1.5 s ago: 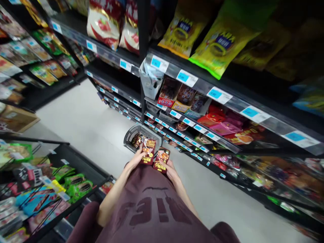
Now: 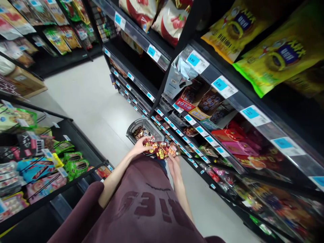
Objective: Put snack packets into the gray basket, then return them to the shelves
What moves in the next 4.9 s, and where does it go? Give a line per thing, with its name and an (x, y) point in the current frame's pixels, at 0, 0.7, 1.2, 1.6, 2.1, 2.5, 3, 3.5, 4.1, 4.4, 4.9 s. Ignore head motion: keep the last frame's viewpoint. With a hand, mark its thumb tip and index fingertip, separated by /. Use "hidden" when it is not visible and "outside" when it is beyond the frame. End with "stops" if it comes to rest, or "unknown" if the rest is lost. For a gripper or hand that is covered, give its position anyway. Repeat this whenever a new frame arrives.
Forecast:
maroon snack packet: (151, 146) (152, 136) (156, 142) (156, 143) (154, 143) (158, 145) (162, 143) (159, 144) (157, 145) (153, 142) (154, 141)
maroon snack packet: (166, 151) (160, 154) (159, 153) (157, 158) (155, 154) hidden hidden hidden (164, 146) (167, 147) (174, 149)
left hand: (153, 148)/(151, 141) (154, 140)/(152, 136) (155, 144)/(155, 140) (158, 149)/(157, 143) (156, 148)/(154, 141) (159, 151)/(158, 142) (160, 148)/(155, 141) (152, 142)/(160, 147) (156, 148)/(159, 147) (154, 143)/(155, 141) (154, 143)/(154, 140)
right hand: (168, 154)/(170, 148) (164, 155)/(164, 152) (166, 155)/(169, 155) (161, 159)/(156, 155) (161, 158)/(161, 152) (159, 153)/(160, 149) (162, 152)/(164, 150) (162, 153)/(160, 150) (163, 152)/(165, 149) (171, 151)/(172, 149) (179, 151)/(181, 151)

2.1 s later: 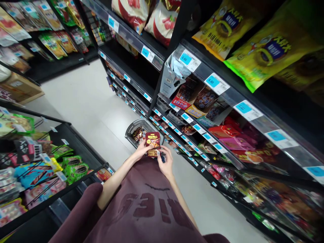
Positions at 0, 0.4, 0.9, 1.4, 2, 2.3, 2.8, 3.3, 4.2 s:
maroon snack packet: (152, 141) (156, 143) (160, 141) (157, 142) (155, 143) (151, 140) (153, 139) (155, 141) (158, 147)
maroon snack packet: (154, 153) hidden hidden hidden (162, 144) (166, 145) (173, 146) (172, 146) (166, 148)
left hand: (155, 146)/(153, 139) (157, 149)/(156, 140) (158, 146)/(153, 139) (150, 140)/(158, 145) (154, 145)/(157, 145) (152, 142)/(153, 140) (152, 141)/(153, 139) (155, 143)/(154, 140) (156, 149)/(155, 148)
right hand: (159, 156)/(159, 150) (158, 151)/(159, 147) (160, 150)/(163, 148) (161, 151)/(159, 148) (162, 150)/(164, 147) (169, 148)/(170, 147) (177, 148)/(179, 148) (176, 149)/(178, 148) (166, 150)/(167, 148)

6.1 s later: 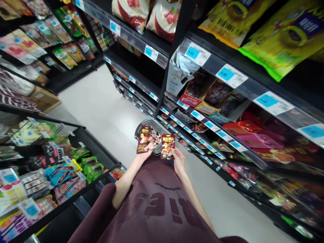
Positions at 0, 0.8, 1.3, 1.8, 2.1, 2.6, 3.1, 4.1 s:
maroon snack packet: (144, 139) (142, 143) (145, 142) (153, 150) (159, 155) (163, 160) (167, 159) (175, 156)
maroon snack packet: (168, 146) (175, 150) (182, 152) (171, 148) (171, 153) (180, 159) (206, 137) hidden
right hand: (172, 149)/(171, 146) (174, 153)/(173, 149) (177, 154)/(177, 151) (173, 152)/(174, 152) (172, 157)/(173, 154) (180, 161)/(179, 159) (210, 140)/(209, 139) (178, 153)/(177, 153)

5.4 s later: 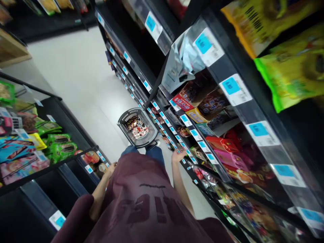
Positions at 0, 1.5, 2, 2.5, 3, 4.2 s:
left hand: (122, 161)/(120, 164) (130, 150)/(127, 147) (130, 149)/(127, 147) (128, 148)/(125, 146) stops
right hand: (176, 148)/(178, 143) (140, 132)/(141, 130) (139, 131)/(138, 130) (137, 129)/(138, 128) (140, 134)/(138, 134) (136, 131)/(136, 129)

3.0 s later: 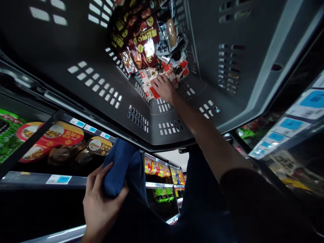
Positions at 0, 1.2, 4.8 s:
white and red snack packet: (151, 82) (145, 74) hidden
right hand: (155, 88)/(150, 82) (144, 75)/(144, 65) unknown

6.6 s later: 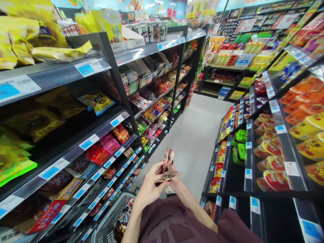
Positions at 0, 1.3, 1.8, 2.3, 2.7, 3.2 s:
white and red snack packet: (165, 177) hidden hidden (151, 178) (138, 180) (141, 181)
white and red snack packet: (169, 161) hidden hidden (158, 168) (147, 168) (152, 168)
white and red snack packet: (170, 188) hidden hidden (169, 182) (164, 186) (162, 192)

